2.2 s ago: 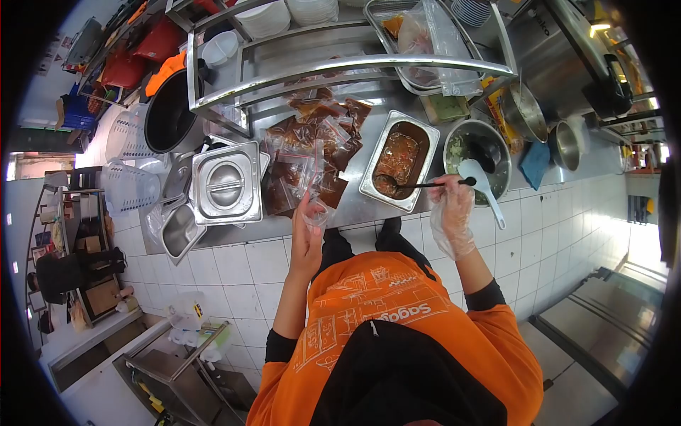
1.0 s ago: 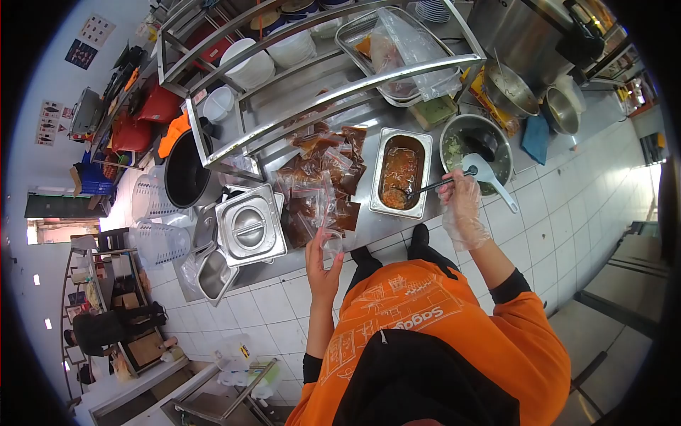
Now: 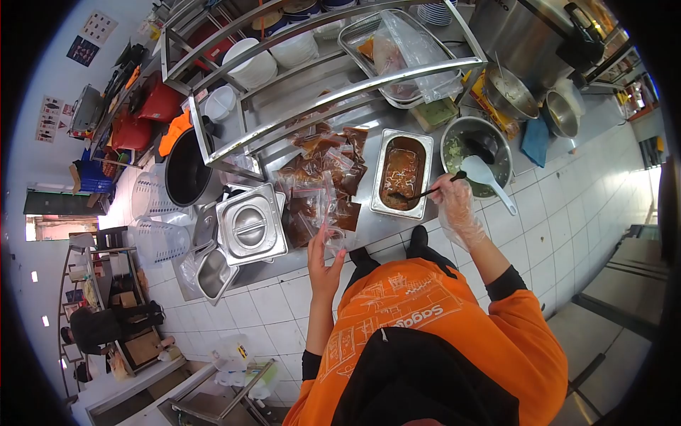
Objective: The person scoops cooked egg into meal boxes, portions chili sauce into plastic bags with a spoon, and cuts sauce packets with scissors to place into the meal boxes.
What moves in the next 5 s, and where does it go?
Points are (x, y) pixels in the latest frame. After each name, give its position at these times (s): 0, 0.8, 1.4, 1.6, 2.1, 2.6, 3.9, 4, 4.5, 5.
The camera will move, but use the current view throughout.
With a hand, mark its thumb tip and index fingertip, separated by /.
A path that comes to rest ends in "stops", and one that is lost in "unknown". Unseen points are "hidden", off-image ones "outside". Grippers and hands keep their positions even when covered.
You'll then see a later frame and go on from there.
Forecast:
black long-handled spoon: (425, 193) (433, 179) (423, 196) (429, 188) (433, 183) (438, 163) (395, 106) (395, 106) (434, 142) (405, 172)
small clear zip bag: (335, 240) (335, 237) (335, 237) (335, 237) (333, 236) (353, 188) (404, 159) (404, 158) (356, 170) (400, 177)
right hand: (437, 185)/(435, 187) (454, 168)/(449, 172) (432, 193)/(431, 194) (457, 171)/(445, 180) (471, 166)/(456, 174) (472, 138)/(461, 148) (397, 84)/(386, 70) (399, 84)/(391, 71) (451, 126)/(446, 115) (432, 164)/(435, 150)

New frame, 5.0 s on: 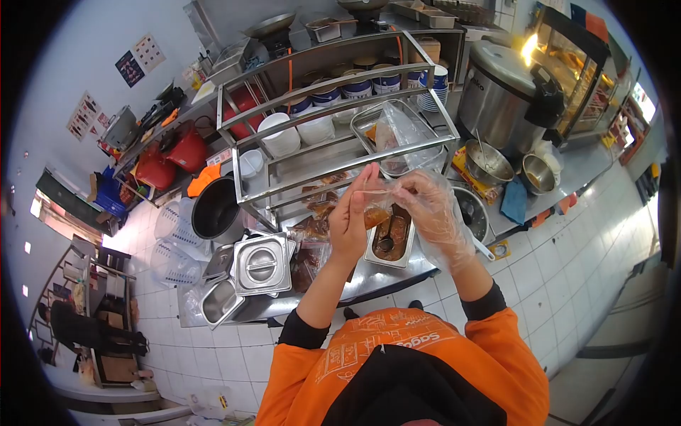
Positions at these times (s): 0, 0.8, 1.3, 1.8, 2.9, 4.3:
small clear zip bag: (377, 206) (444, 201) (477, 205) (485, 211) (483, 219) hidden
left hand: (359, 192)/(364, 167) (435, 195)/(434, 190) (458, 200)/(462, 196) (469, 212)/(470, 204) (471, 217)/(475, 212) (199, 319)/(199, 317)
right hand: (396, 197)/(400, 191) (450, 195)/(453, 191) (492, 197)/(495, 197) (499, 204)/(501, 199) (495, 209)/(499, 209) (443, 210)/(442, 202)

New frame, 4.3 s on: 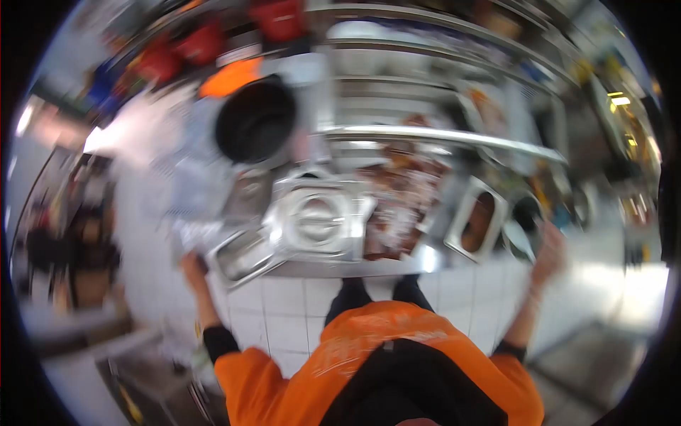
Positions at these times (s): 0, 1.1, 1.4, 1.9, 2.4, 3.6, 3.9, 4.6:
small clear zip bag: hidden (488, 280) (502, 256) (493, 257) (484, 254) (451, 267) (454, 260) (442, 289)
left hand: (196, 258)/(197, 256) (475, 260)/(489, 242) (492, 272)/(489, 263) (477, 271)/(475, 266) (461, 266)/(462, 265) (438, 270)/(434, 272) (451, 280)/(441, 281) (438, 286)/(428, 289)
right hand: (545, 234)/(546, 226) (500, 295)/(490, 296) (495, 279)/(495, 272) (492, 282)/(490, 277) (482, 279)/(479, 276) (477, 274)/(480, 273) (463, 285)/(464, 279) (457, 289)/(461, 285)

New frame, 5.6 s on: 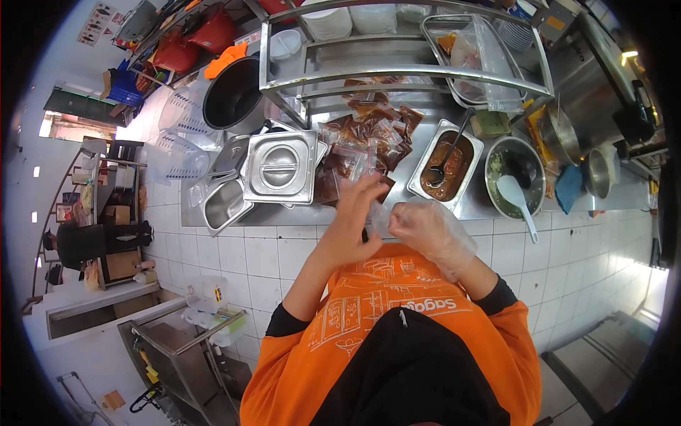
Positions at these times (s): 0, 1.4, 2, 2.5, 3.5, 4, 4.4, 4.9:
black long-handled spoon: (451, 148) (453, 153) (468, 187) (461, 195) (453, 192) (469, 185) (472, 183) (450, 197)
small clear zip bag: (380, 219) (366, 196) (354, 194) (355, 198) (361, 204) (365, 204) stops
left hand: (381, 228)/(380, 195) (375, 212)/(362, 181) (362, 205)/(347, 179) (367, 211)/(349, 180) (373, 219)/(357, 189) (376, 220)/(361, 187) stops
right hand: (396, 221)/(402, 222) (455, 143)/(461, 141) (484, 185)/(478, 189) (470, 190)/(470, 192) (465, 189)/(460, 193) (501, 179)/(486, 184) (488, 180)/(484, 183) (455, 198)/(454, 199)

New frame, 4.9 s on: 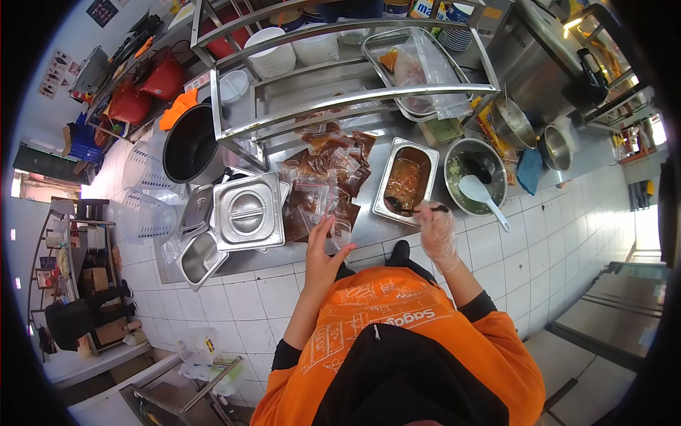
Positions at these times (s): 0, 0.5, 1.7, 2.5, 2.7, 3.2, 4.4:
black long-handled spoon: (416, 210) (433, 198) (417, 207) (438, 191) (441, 188) (442, 185) (439, 122)
small clear zip bag: (339, 233) (339, 233) (342, 222) (347, 224) (348, 223) (350, 212) (424, 166)
left hand: (353, 247)/(333, 217) (352, 248)/(332, 217) (355, 238)/(335, 207) (358, 241)/(340, 208) (359, 240)/(341, 207) (367, 224)/(354, 191) (431, 184)/(418, 152)
right hand: (421, 210)/(420, 212) (460, 187)/(445, 194) (426, 208)/(423, 208) (469, 184)/(456, 188) (474, 183)/(460, 185) (456, 181)/(454, 183) (451, 115)/(439, 91)

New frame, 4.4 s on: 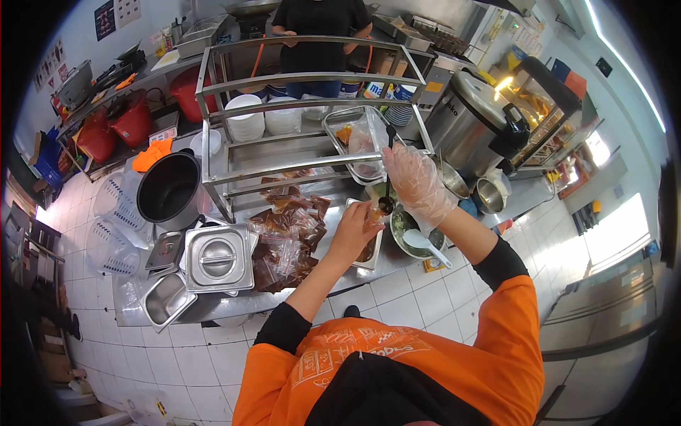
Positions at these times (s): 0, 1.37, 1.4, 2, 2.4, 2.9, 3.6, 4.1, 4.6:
small clear zip bag: (376, 214) (343, 255) (335, 263) outside (91, 399) (39, 316) (44, 177) (75, 132) (91, 141)
left hand: (383, 228)/(371, 204) (326, 259)/(326, 252) (317, 269)/(316, 262) outside (91, 405)/(92, 402) unknown
right hand: (396, 168)/(388, 151) (349, 245)/(351, 242) (339, 254)/(341, 250) (146, 425)/(147, 422) (82, 390)/(84, 390) unknown

